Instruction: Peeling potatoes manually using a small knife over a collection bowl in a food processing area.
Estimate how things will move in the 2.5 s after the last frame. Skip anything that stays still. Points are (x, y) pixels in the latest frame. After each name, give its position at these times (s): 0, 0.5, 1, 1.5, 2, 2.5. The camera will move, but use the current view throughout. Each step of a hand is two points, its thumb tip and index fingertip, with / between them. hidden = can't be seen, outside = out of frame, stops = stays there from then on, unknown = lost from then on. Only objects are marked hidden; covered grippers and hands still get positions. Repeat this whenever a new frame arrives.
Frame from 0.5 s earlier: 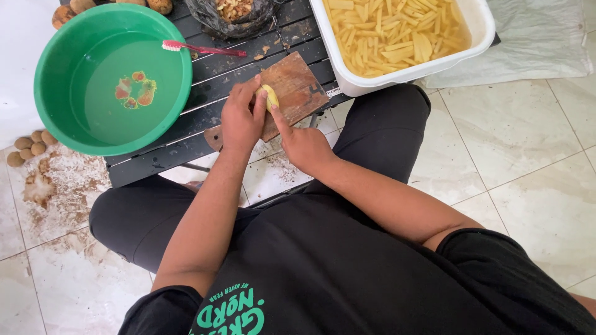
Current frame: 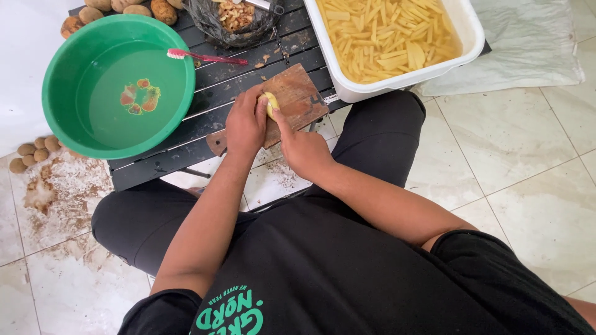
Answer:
left hand: (264, 99)/(262, 87) (273, 112)/(260, 86) stops
right hand: (285, 138)/(276, 110) (284, 133)/(276, 104) (285, 124)/(281, 100) (283, 143)/(276, 110) (282, 138)/(278, 108) (286, 147)/(278, 114)

